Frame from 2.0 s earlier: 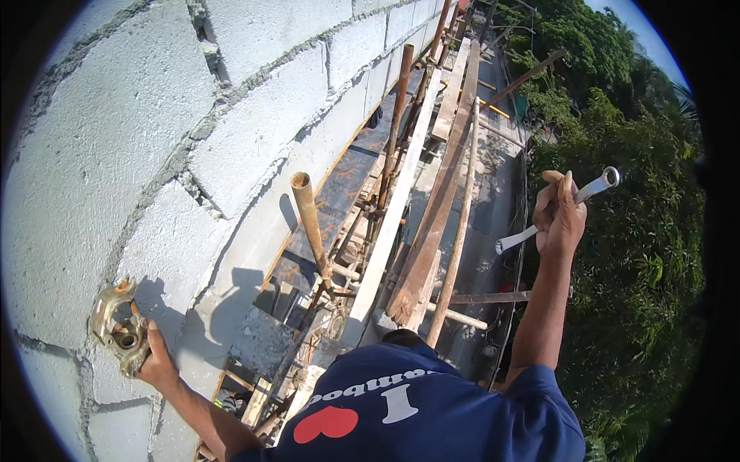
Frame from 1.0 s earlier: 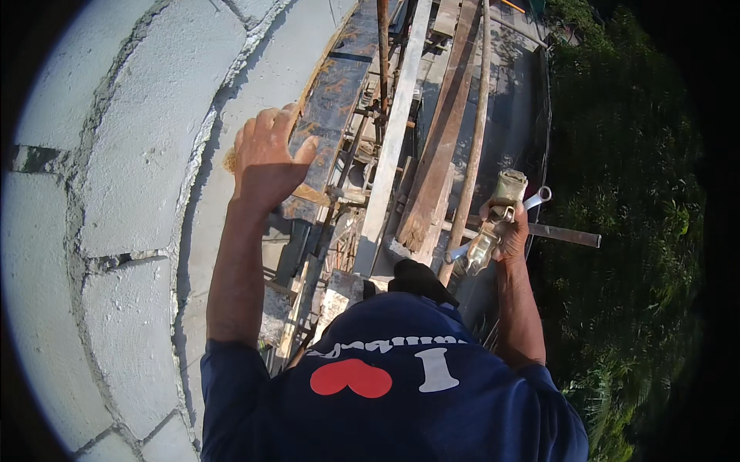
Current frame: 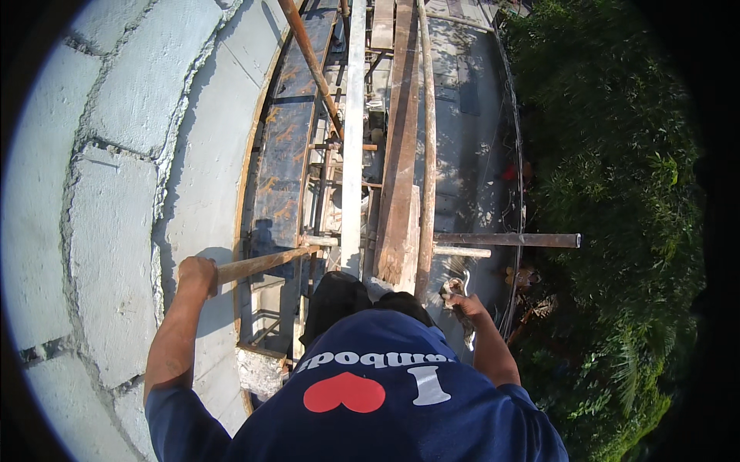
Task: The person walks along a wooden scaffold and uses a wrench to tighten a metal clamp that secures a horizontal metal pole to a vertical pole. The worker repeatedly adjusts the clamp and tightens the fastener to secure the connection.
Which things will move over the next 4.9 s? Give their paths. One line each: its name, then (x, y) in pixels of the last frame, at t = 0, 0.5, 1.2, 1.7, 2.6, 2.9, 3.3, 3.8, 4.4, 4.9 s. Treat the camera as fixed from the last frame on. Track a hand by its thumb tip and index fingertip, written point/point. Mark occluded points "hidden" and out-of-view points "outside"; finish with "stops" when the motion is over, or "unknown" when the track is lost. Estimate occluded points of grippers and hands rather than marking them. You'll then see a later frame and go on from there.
metal scaffold clamp: (452, 291) (456, 272) (440, 142) (441, 110) (465, 105) (449, 49) (456, 56) (464, 50) outside outside
silver ring wrench: (466, 303) (470, 283) (458, 152) (460, 114) (476, 97) (460, 45) (477, 60) (481, 53) outside outside
left hand: (204, 292)/(204, 273) (211, 294)/(209, 281) (224, 301)/(222, 303) (236, 303)/(228, 301) (250, 238)/(241, 236) unknown
right hand: (447, 296)/(452, 304) (450, 275)/(453, 283) (436, 149)/(439, 153) (438, 114)/(440, 116) (460, 109)/(460, 99) (448, 55)/(446, 55) (453, 61)/(453, 63) (464, 54)/(467, 60) outside outside

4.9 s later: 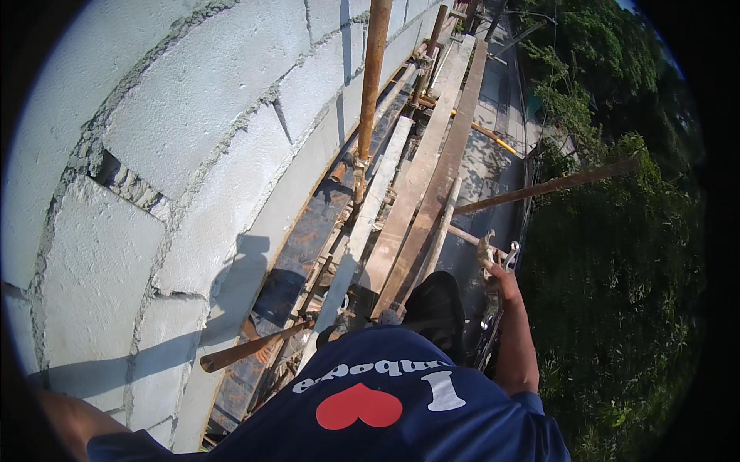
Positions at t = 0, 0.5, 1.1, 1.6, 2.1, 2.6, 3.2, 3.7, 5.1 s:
metal scaffold clamp: (487, 254) (481, 218) (506, 203) (515, 224) (529, 162) (527, 172) (479, 209) (445, 144) (414, 220)
silver ring wrench: (501, 283) (499, 240) (518, 220) (527, 233) (533, 171) (529, 182) (487, 219) (443, 146) hidden
long pale metal pole: (441, 237) (441, 237) (441, 237) (441, 237) (441, 237) (441, 237) (441, 237) (441, 237) (428, 271)
left hand: (320, 342)/(307, 337) (312, 204)/(291, 171) outside outside (456, 111)/(453, 111) (435, 62)/(429, 62) (443, 65)/(439, 64) (471, 95)/(469, 95) (442, 193)/(450, 202)
right hand: (488, 261)/(485, 263) (482, 226)/(481, 225) (505, 203)/(504, 213) (516, 216)/(511, 227) (527, 160)/(523, 166) (525, 172)/(522, 177) (484, 206)/(475, 212) (451, 143)/(442, 147) (416, 212)/(402, 215)

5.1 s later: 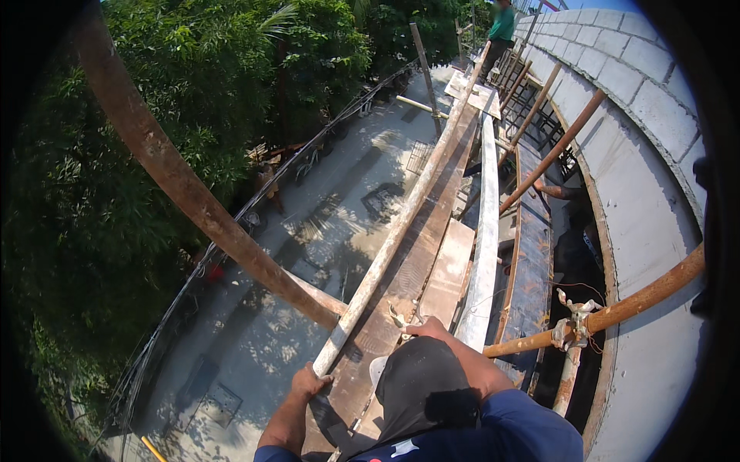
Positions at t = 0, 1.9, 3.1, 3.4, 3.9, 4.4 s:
metal scaffold clamp: (405, 320) (225, 222) (202, 247) (213, 243) (296, 213) (305, 220)
silver ring wrench: hidden (236, 239) (227, 258) (237, 253) (328, 178) (332, 183)
long pale metal pole: (405, 219) (253, 101) (242, 135) (262, 125) (239, 155) (253, 137)
right hand: (406, 330)/(421, 332) (258, 162)/(224, 181) (240, 184)/(214, 199) (237, 190)/(215, 202) (297, 165)/(283, 173) (296, 185)/(287, 185)

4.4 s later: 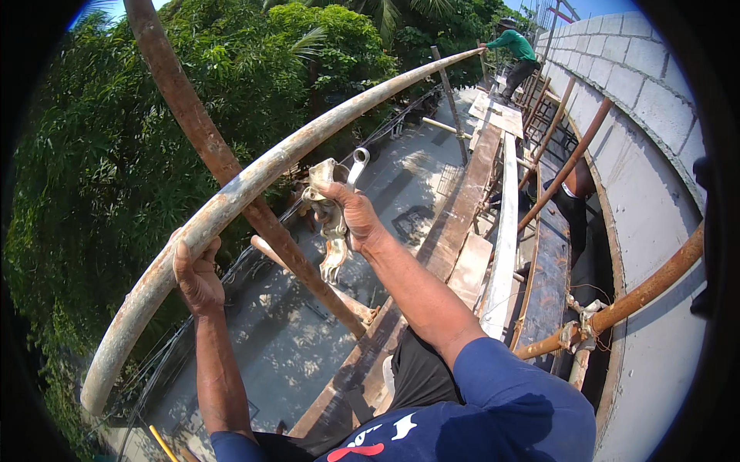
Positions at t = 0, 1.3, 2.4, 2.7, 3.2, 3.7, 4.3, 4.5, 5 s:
metal scaffold clamp: (330, 214) (270, 170) (290, 192) (286, 200) (279, 206) (416, 252) (412, 278) (411, 285) (409, 300)
silver ring wrench: (351, 185) (276, 171) (303, 211) (294, 226) (289, 225) (433, 238) (428, 265) (427, 273) (423, 289)
long pale metal pole: (289, 150) (218, 213) (245, 188) (234, 197) (220, 211) (201, 222) (288, 149) (292, 145) (212, 202)
left hand: (182, 248)/(182, 226) (184, 243)/(190, 227) (181, 245)/(185, 227) (182, 244)/(186, 226) (183, 241)/(186, 224) (177, 241)/(184, 225) (165, 254)/(177, 236) stops
right hand: (323, 185)/(316, 186) (247, 135)/(235, 143) (282, 153)/(263, 168) (290, 159)/(268, 172) (280, 169)/(262, 174) (413, 243)/(416, 240) (418, 340)/(422, 329) (418, 340)/(419, 330) (418, 303)/(408, 296)

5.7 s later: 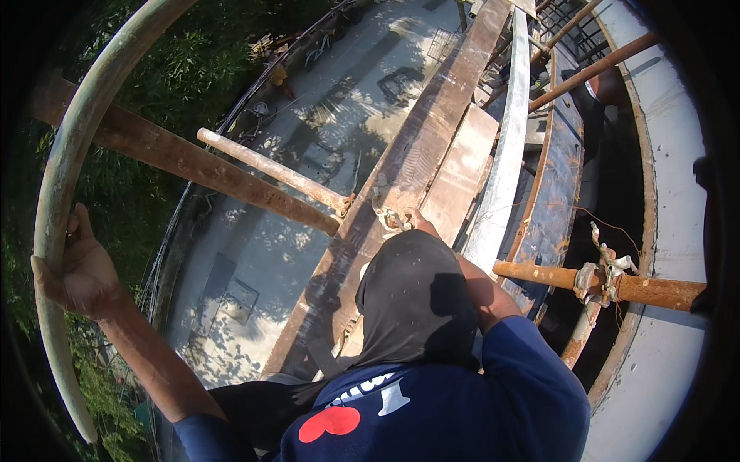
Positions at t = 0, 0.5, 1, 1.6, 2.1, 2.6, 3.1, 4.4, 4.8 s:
metal scaffold clamp: (393, 219) (397, 225) (397, 225) (397, 225) (397, 225) (397, 225) (386, 221) (396, 221) (398, 158)
silver ring wrench: (408, 188) (407, 193) (431, 198) (438, 239) (436, 251) (430, 248) (453, 260) hidden hidden
long pale metal pole: (95, 92) (81, 101) (80, 97) (69, 114) (71, 112) (74, 104) (107, 66) (94, 111) (80, 133)
left hand: (38, 266)/(48, 217) (34, 272)/(45, 221) (33, 276)/(42, 223) (35, 274)/(41, 225) (33, 274)/(41, 225) (33, 276)/(42, 226) (37, 272)/(48, 222) (44, 263)/(51, 221) (45, 251)/(53, 209)
right hand: (400, 228)/(413, 213) (409, 202)/(411, 187) (431, 205)/(436, 198) (446, 248)/(446, 236) (442, 263)/(452, 242) (424, 254)/(436, 230) (387, 241)/(394, 224) (407, 222)/(413, 220) (413, 121)/(406, 140)

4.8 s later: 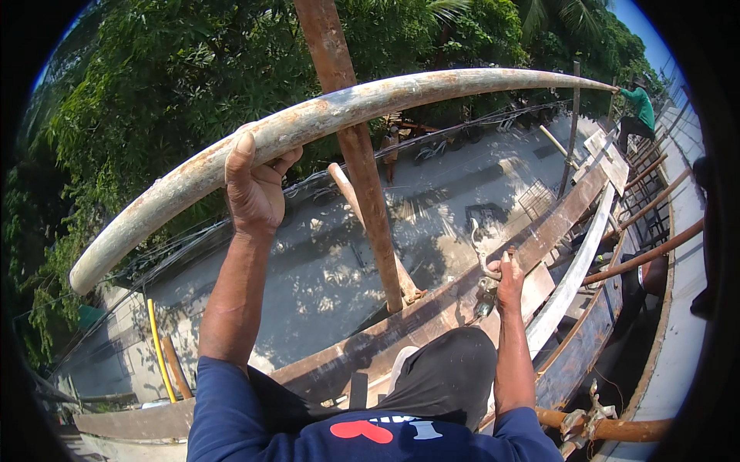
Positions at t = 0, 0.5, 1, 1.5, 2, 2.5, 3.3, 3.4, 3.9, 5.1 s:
metal scaffold clamp: (488, 277) (423, 190) (396, 176) (388, 161) (395, 197) (449, 165) (422, 127) (424, 126) (402, 129) (404, 120)
long pale metal pole: (341, 109) (334, 112) (332, 113) (327, 113) (324, 107) (316, 110) (308, 107) (303, 108) (295, 112) (351, 215)
left hand: (240, 141)/(261, 123) (249, 139)/(267, 125) (251, 139)/(266, 126) (244, 138)/(266, 129) (240, 133)/(260, 121) (243, 133)/(262, 118) (240, 125)/(258, 115) (239, 125)/(258, 116) (235, 129)/(254, 117) (310, 219)/(302, 194)
right hand: (506, 257)/(493, 268) (447, 151)/(433, 156) (431, 139)/(414, 136) (411, 117)/(389, 109) (375, 161)/(377, 174) (454, 135)/(453, 146) (355, 151)/(355, 143) (356, 148)/(353, 139) (347, 141)/(332, 132) (342, 132)/(340, 124)

